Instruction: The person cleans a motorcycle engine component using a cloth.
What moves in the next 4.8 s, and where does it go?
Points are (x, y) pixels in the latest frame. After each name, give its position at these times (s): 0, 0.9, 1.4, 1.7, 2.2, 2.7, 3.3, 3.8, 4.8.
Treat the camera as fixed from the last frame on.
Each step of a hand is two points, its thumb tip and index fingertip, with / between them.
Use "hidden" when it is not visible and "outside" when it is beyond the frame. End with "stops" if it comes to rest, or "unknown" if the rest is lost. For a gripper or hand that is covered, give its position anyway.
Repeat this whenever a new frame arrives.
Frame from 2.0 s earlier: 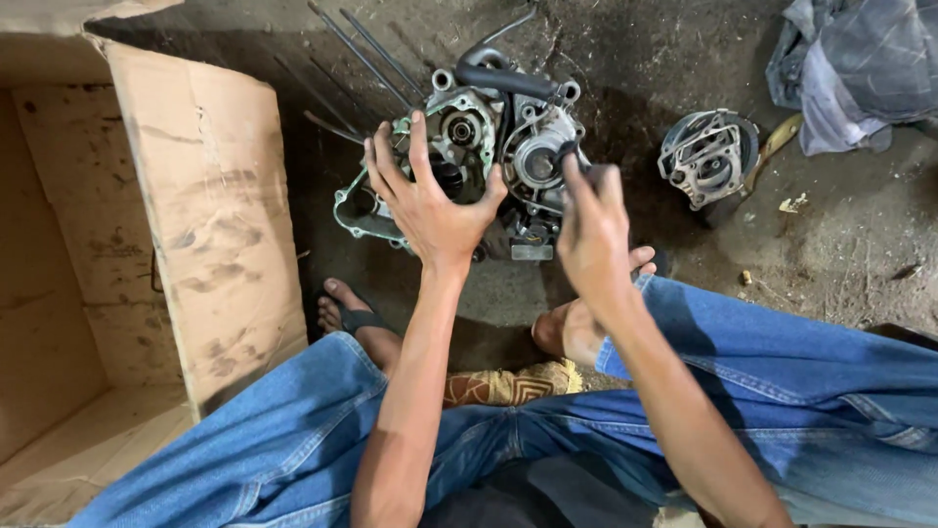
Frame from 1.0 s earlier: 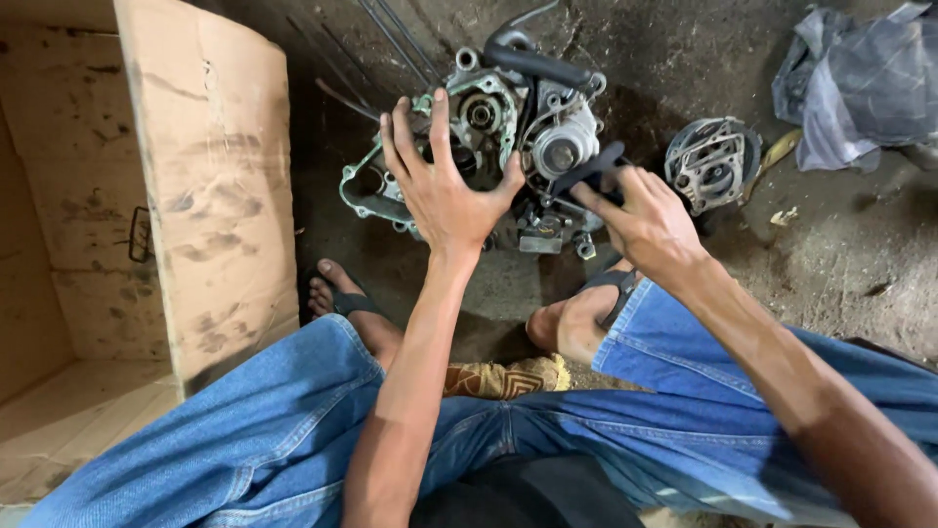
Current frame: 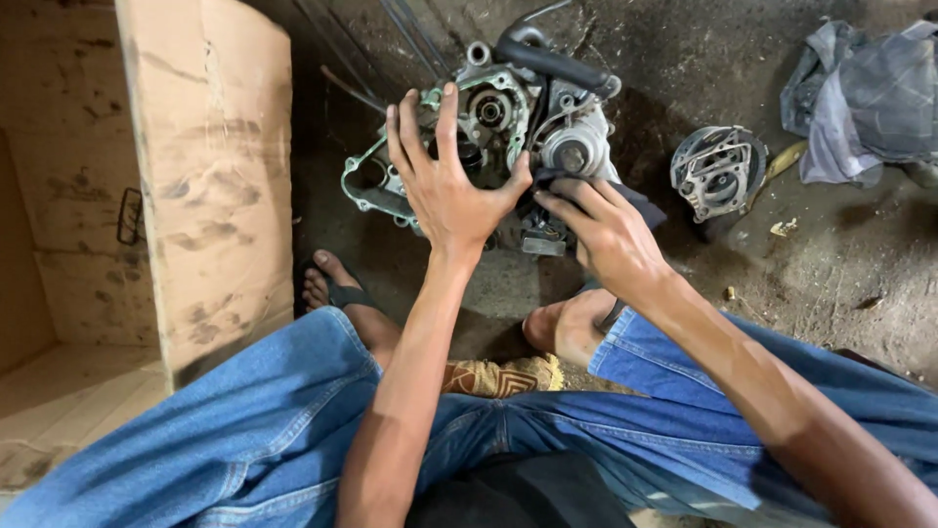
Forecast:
dark navy cloth: (623, 198) (584, 190) (551, 179) (566, 182) (561, 186) (555, 181) (563, 183) (550, 157) (545, 173)
left hand: (518, 151)/(447, 86) (523, 154)/(448, 88) (523, 150)/(446, 85) (521, 150)/(445, 87) (501, 141)/(441, 86) (491, 143)/(444, 85) stops
right hand: (581, 231)/(539, 196) (608, 227)/(566, 197) (577, 215)/(543, 196) (588, 224)/(558, 204) (594, 221)/(562, 199) (587, 223)/(546, 200) (585, 217)/(547, 197) (561, 203)/(543, 173) (546, 207)/(527, 171)

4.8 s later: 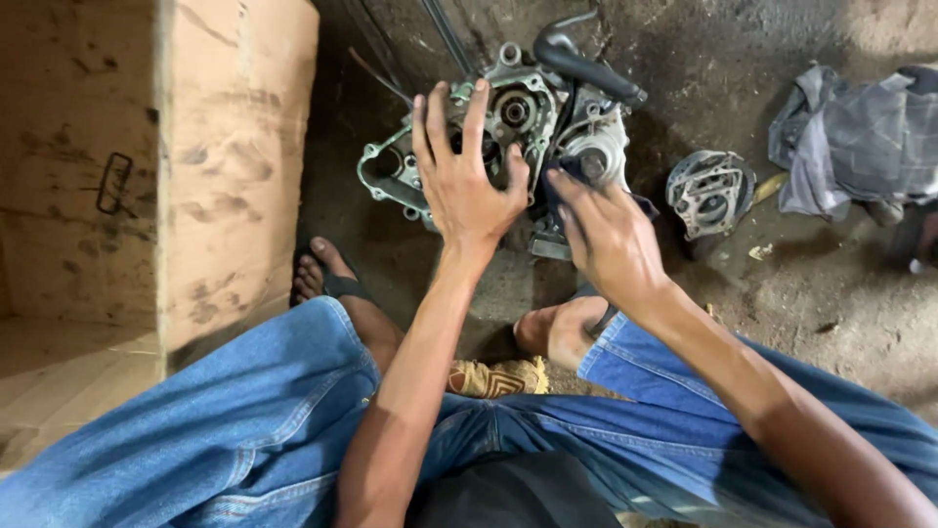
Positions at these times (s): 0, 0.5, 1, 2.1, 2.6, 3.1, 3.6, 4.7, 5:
dark navy cloth: (569, 179) (626, 215) (623, 186) (624, 192) (601, 175) (692, 152) (612, 131) (591, 144) (595, 144)
right hand: (564, 213)/(552, 175) (643, 237)/(628, 210) (627, 230)/(605, 198) (616, 248)/(584, 201) (598, 244)/(568, 176) (736, 163)/(723, 115) (581, 177)/(576, 159) (588, 177)/(601, 149) (581, 191)/(579, 164)

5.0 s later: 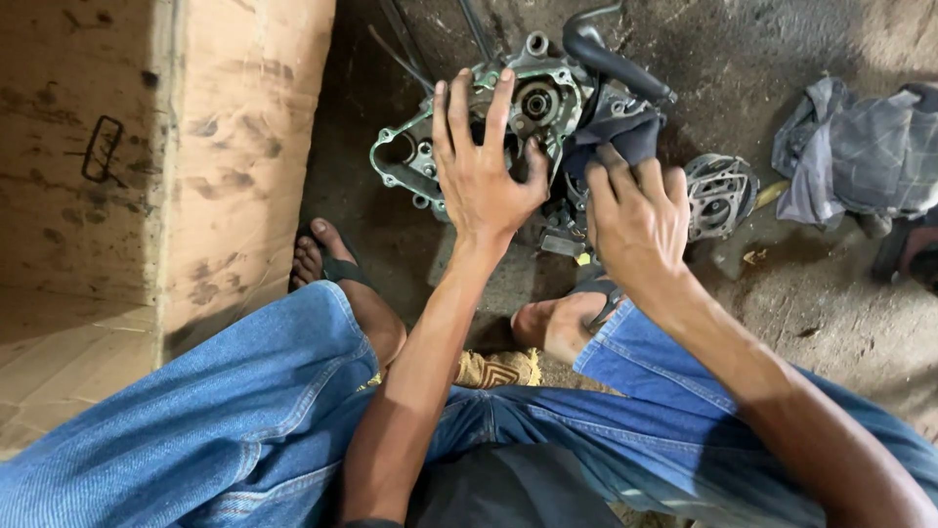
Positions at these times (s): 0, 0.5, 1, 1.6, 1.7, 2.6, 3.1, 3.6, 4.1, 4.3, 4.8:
dark navy cloth: (616, 144) (623, 136) (616, 132) (622, 124) (615, 141) (632, 136) (610, 108) (660, 127) (659, 133) (642, 139) (645, 124)
right hand: (597, 191)/(598, 164) (602, 190)/(610, 154) (595, 194)/(595, 160) (595, 191)/(602, 150) (594, 205)/(597, 170) (593, 216)/(573, 178) (610, 166)/(610, 121) (591, 191)/(582, 152) (587, 169)/(593, 136) (578, 200)/(576, 162) (603, 178)/(610, 125)

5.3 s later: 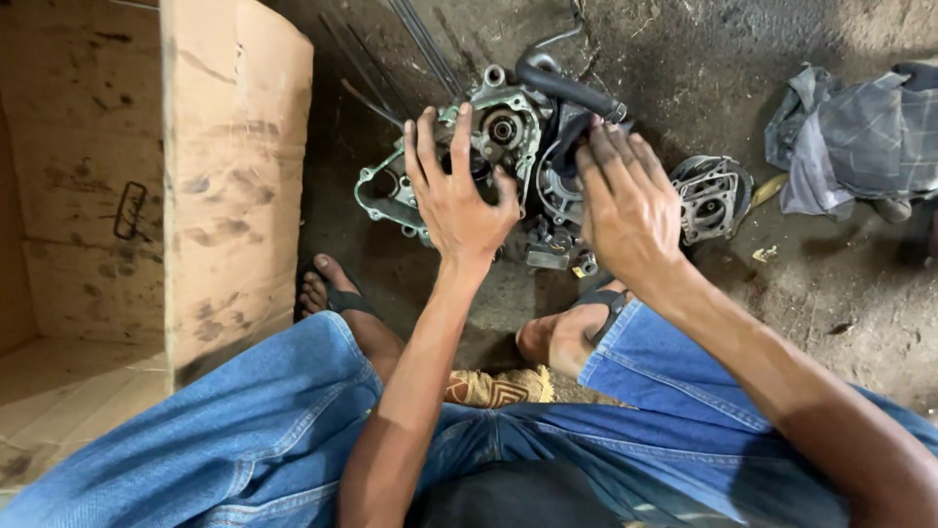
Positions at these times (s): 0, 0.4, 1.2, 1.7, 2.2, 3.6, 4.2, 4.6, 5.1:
dark navy cloth: (579, 135) (595, 142) (587, 125) (607, 128) (575, 163) (608, 184) (616, 203) (634, 132) (636, 154)
right hand: (587, 181)/(585, 145) (596, 190)/(581, 162) (584, 121)/(628, 111) (607, 124)/(641, 117) (581, 170)/(591, 152) (587, 235)/(540, 195) (581, 243)/(545, 190) (655, 182)/(626, 162) (672, 165)/(640, 135)

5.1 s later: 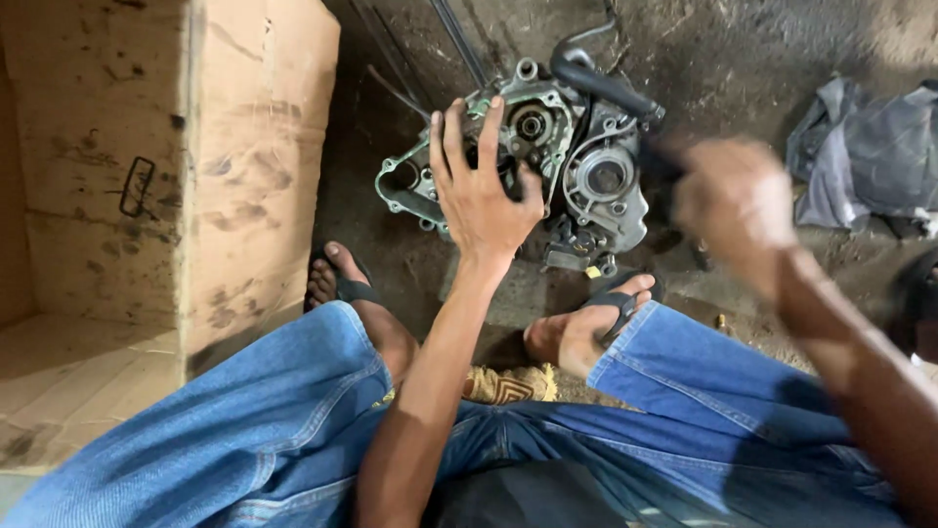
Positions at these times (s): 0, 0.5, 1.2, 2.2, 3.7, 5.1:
dark navy cloth: (663, 164) (620, 147) (605, 161) (681, 141) (593, 169) (601, 164)
right hand: (700, 178)/(667, 145) (619, 170)/(622, 146) (621, 189)/(612, 159) (681, 168)/(671, 146) (618, 207)/(588, 176) (608, 199)/(601, 180)

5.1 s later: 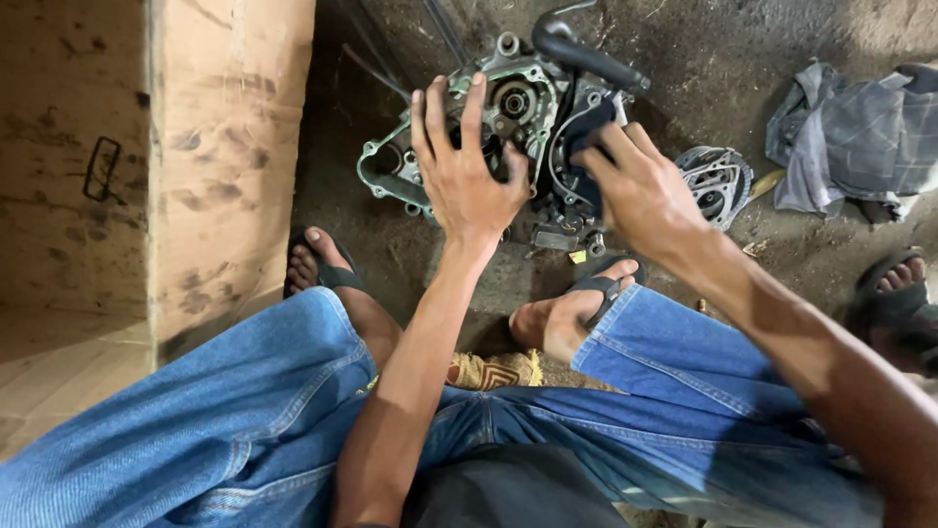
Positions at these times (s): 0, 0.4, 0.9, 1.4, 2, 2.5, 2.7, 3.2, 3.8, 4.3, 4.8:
dark navy cloth: (589, 139) (572, 153) (575, 152) (591, 147) (610, 161) (654, 178) (621, 145) (624, 190) (599, 184) (605, 190) (615, 225)
right hand: (597, 175)/(589, 156) (570, 145)/(590, 134) (576, 158)/(591, 152) (590, 158)/(592, 149) (617, 163)/(611, 139) (627, 201)/(629, 174) (617, 186)/(612, 149) (631, 215)/(600, 188) (601, 217)/(581, 180) (617, 229)/(603, 181) (638, 229)/(606, 191)

